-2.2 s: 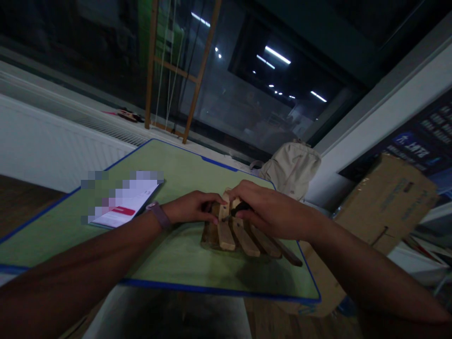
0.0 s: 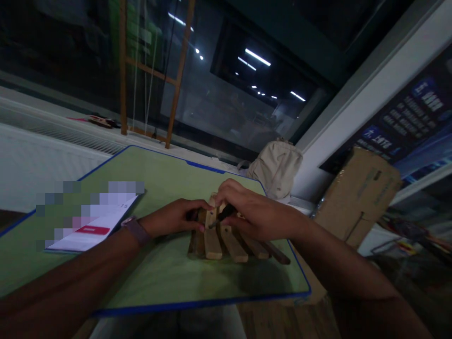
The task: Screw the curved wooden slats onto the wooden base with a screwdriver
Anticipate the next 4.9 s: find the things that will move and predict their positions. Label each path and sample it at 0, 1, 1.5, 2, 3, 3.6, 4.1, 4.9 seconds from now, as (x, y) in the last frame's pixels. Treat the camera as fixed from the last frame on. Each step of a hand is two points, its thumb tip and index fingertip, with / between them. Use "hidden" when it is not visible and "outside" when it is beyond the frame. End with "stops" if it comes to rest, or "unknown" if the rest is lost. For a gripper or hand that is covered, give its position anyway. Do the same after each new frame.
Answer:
black-handled screwdriver: (226, 212) (227, 210) (225, 209) (226, 213) (226, 209) (222, 210) (226, 209) (227, 198)
right hand: (223, 220)/(215, 213) (218, 222)/(216, 214) (223, 214)/(218, 215) (226, 221)/(218, 215) (227, 216)/(220, 213) (222, 215)/(215, 214) (226, 220)/(217, 211) (209, 205)/(226, 201)

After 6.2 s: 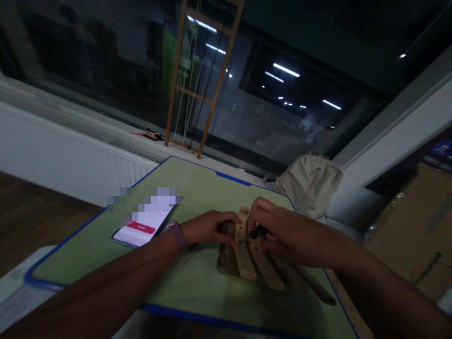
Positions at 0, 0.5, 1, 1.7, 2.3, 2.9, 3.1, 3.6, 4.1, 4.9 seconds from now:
black-handled screwdriver: (258, 232) (257, 231) (257, 233) (260, 223) (262, 225) (259, 238) (259, 220) (256, 224) (262, 222) (256, 227)
right hand: (261, 244)/(250, 233) (256, 245)/(247, 223) (258, 235)/(253, 225) (251, 227)/(260, 222) (248, 226)/(260, 226) (254, 253)/(245, 235) (252, 228)/(253, 225) (247, 228)/(253, 228) (252, 229)/(256, 228) (251, 242)/(250, 231)

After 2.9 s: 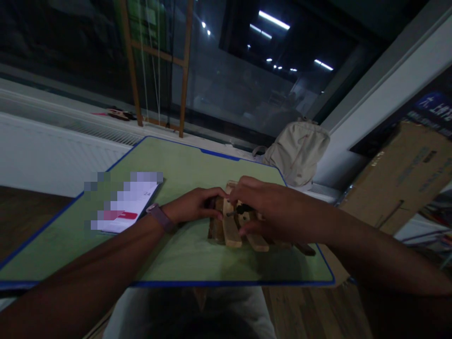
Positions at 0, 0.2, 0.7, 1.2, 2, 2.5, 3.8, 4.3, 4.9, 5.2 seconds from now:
black-handled screwdriver: (244, 208) (243, 191) (241, 196) (247, 193) (240, 198) (245, 203) (245, 197) (243, 198) (247, 195) (240, 203)
right hand: (238, 223)/(229, 208) (236, 200)/(238, 197) (231, 201)/(237, 200) (237, 201)/(241, 199) (235, 213)/(235, 203) (241, 210)/(239, 203) (238, 195)/(238, 204) (238, 202)/(239, 206) (235, 200)/(245, 200) (240, 210)/(231, 204)

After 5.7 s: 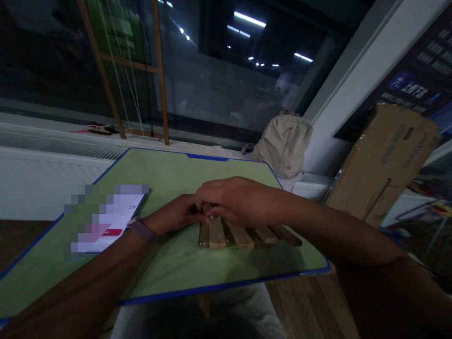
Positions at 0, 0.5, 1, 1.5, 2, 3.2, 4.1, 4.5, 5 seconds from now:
black-handled screwdriver: (213, 206) (214, 197) (214, 191) (211, 202) (221, 196) (231, 188) (230, 192) (223, 195) (223, 192)
left hand: (211, 219)/(210, 212) (212, 228)/(214, 206) (212, 226)/(216, 202) stops
right hand: (209, 212)/(204, 209) (208, 207)/(207, 202) (203, 199)/(208, 198) (209, 210)/(209, 206) (216, 203)/(218, 204) (220, 201)/(226, 194) (215, 205)/(225, 200) (216, 205)/(220, 200) (213, 205)/(218, 197)

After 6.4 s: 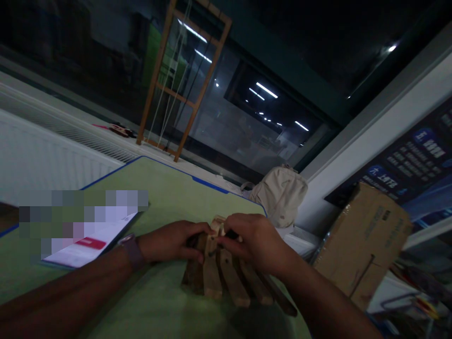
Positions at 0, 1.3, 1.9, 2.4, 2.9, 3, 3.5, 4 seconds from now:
black-handled screwdriver: (231, 234) (226, 240) (220, 231) (223, 250) (223, 243) (224, 235) (230, 229) (228, 233)
right hand: (218, 244)/(223, 241) (229, 245)/(212, 237) (212, 238)/(204, 229) (215, 262)/(214, 255) (219, 253)/(214, 244) (216, 245)/(217, 240) (220, 242)/(223, 237) (216, 244)/(222, 239)

